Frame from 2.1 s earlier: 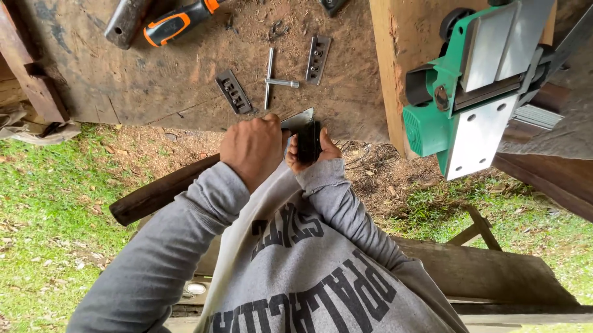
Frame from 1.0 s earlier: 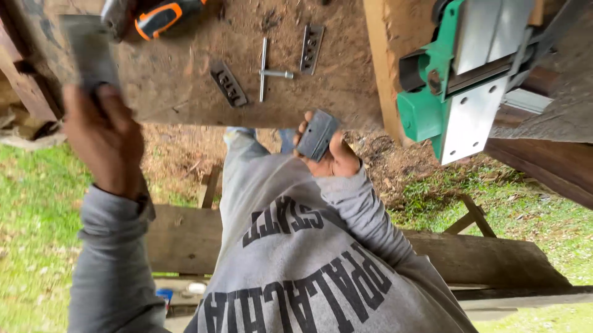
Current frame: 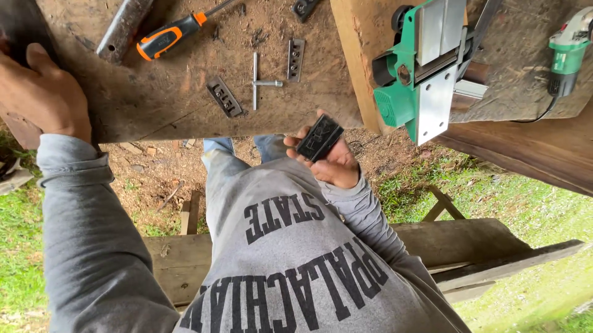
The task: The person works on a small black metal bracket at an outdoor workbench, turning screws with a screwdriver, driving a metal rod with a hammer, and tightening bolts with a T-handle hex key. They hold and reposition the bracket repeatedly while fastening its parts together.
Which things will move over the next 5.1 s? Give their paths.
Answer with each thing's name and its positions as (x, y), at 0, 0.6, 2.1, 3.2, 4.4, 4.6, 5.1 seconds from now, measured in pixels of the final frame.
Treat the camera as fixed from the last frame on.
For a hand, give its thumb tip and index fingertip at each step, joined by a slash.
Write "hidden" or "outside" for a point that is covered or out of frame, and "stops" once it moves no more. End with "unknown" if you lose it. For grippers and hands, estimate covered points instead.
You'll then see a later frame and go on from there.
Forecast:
hand saw with dark handle and red band: (32, 46) (45, 81) stops
black rectangular bracket block: (319, 139) (323, 122) (301, 141) (304, 150) (307, 149) (307, 149) (307, 143)
slotted metal planer blade plate: (224, 97) (224, 97) (295, 143) (300, 151) (302, 152) (303, 151) (304, 144)
left hand: (33, 59)/(13, 50) (315, 194)/(313, 170) (290, 163)/(301, 115) (299, 175)/(287, 124) (299, 174)/(293, 130) (301, 174)/(293, 130) (291, 169)/(280, 141)
right hand: (316, 164)/(320, 113) (343, 125)/(322, 103) (313, 129)/(298, 118) (313, 139)/(292, 135) (306, 150)/(300, 132) (306, 149)/(299, 131) (305, 143)/(300, 124)

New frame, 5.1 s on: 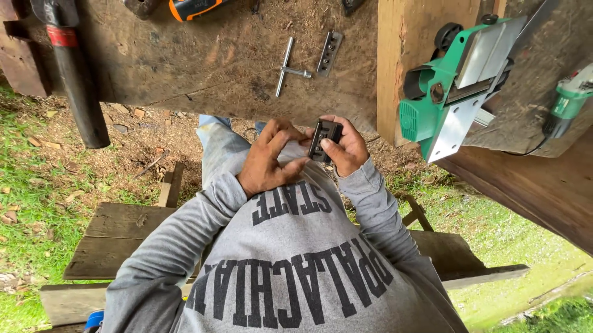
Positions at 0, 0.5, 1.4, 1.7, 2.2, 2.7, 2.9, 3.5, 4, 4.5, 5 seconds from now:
black rectangular bracket block: (326, 141) (326, 134) (322, 124) (313, 105) (316, 103) (324, 99) (313, 108) (316, 96) (312, 95) stops
slotted metal planer blade plate: (322, 141) (322, 133) (319, 121) (311, 103) (314, 102) (313, 99) (313, 98) (313, 95) (309, 94) stops
orange and black screwdriver: (204, 5) (204, 5) (204, 5) (204, 5) (204, 5) (204, 5) (204, 5) outside (287, 122) (320, 119) (325, 116)
left hand: (306, 164)/(302, 133) (313, 161)/(309, 135) (310, 145)/(308, 115) (301, 118)/(296, 103) (300, 114)/(304, 88) (306, 111)/(312, 86) (309, 116)/(314, 89) (218, 7)/outside (284, 146)/(280, 133) (329, 143)/(329, 130) (333, 141)/(335, 127)
right hand: (325, 141)/(322, 120) (324, 136)/(329, 114) (316, 129)/(321, 115) (316, 123)/(335, 106) (313, 113)/(328, 99) (317, 110)/(318, 100) (313, 116)/(311, 107) (311, 106)/(320, 98) stops

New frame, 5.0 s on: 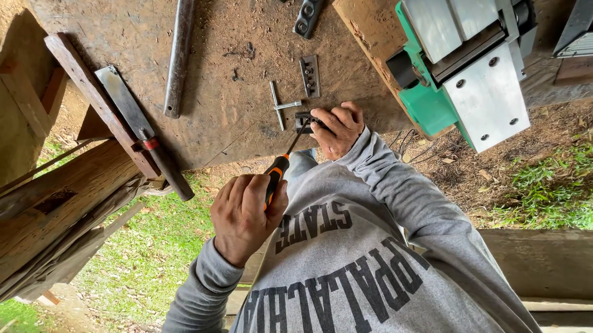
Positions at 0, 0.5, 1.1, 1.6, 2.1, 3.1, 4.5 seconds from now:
orange and black screwdriver: (285, 157) (302, 154) (300, 150) (307, 156) (304, 156) (316, 131) (320, 134)
left hand: (281, 183)/(266, 176) (309, 189)/(299, 175) (290, 173)/(281, 161) (295, 170)/(284, 162) (291, 179)/(288, 167) (303, 171)/(300, 144) (318, 182)/(311, 152)

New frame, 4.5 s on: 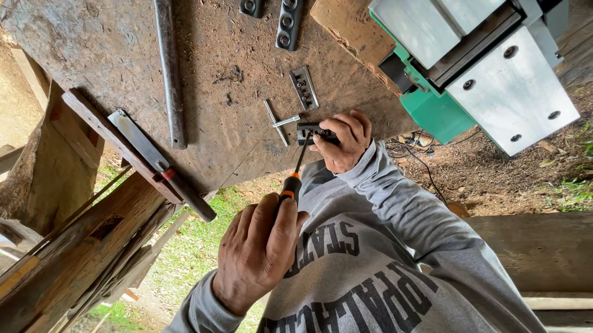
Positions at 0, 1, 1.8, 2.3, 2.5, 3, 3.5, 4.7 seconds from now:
orange and black screwdriver: (296, 176) (310, 175) (310, 175) (293, 165) (295, 164) (309, 173) (301, 169) (310, 176)
left hand: (306, 219)/(288, 197) (308, 220)/(310, 205) (302, 221)/(309, 207) (285, 195)/(271, 183) (286, 195)/(272, 182) (307, 210)/(301, 205) (304, 208)/(286, 198) (308, 210)/(305, 201)

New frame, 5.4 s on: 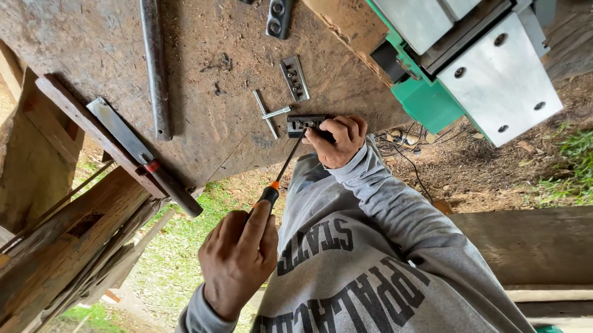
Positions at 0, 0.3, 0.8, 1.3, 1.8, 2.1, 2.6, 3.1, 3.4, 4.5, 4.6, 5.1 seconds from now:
slotted metal planer blade plate: (307, 126) (307, 126) (305, 128) (302, 130) (299, 130) (300, 131) (306, 136) (307, 135) (304, 135) stops
orange and black screwdriver: (275, 185) (275, 182) (282, 186) (284, 187) (278, 186) (260, 201) (234, 214) (238, 207) (253, 194) (264, 183) (260, 182) (277, 183)
left hand: (269, 218)/(262, 202) (271, 215)/(265, 197) (276, 217)/(273, 208) (281, 229)/(280, 209) (281, 225)/(275, 207) (255, 237)/(250, 219) (235, 250)/(213, 242) (247, 243)/(213, 242) (266, 227)/(237, 218) (271, 216)/(244, 205) (266, 213)/(240, 204) (304, 241)/(281, 209)
right hand: (304, 138)/(307, 133) (303, 141)/(307, 133) (303, 142)/(312, 130) (305, 143)/(306, 119) (301, 145)/(308, 131) (306, 144)/(305, 134) (309, 144)/(308, 140) (309, 144)/(305, 140) (307, 144)/(308, 140) stops

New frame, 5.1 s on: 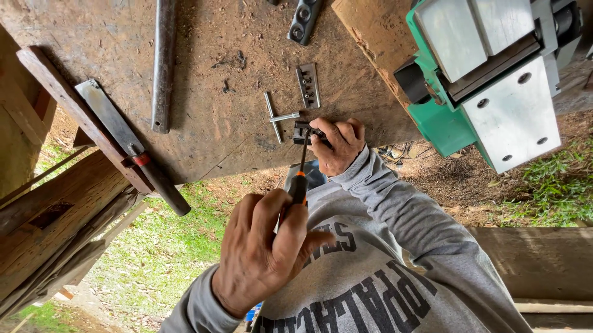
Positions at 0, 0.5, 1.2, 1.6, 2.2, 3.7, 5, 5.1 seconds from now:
orange and black screwdriver: (300, 175) (299, 168) (303, 173) (299, 172) (307, 175) (311, 166) (324, 158) (324, 157)
left hand: (323, 236)/(305, 202) (323, 228)/(295, 194) (310, 223)/(311, 202) (301, 222)/(301, 200) (317, 219)/(316, 211) (313, 229)/(312, 224) (320, 260)/(326, 200) (322, 277)/(318, 204)

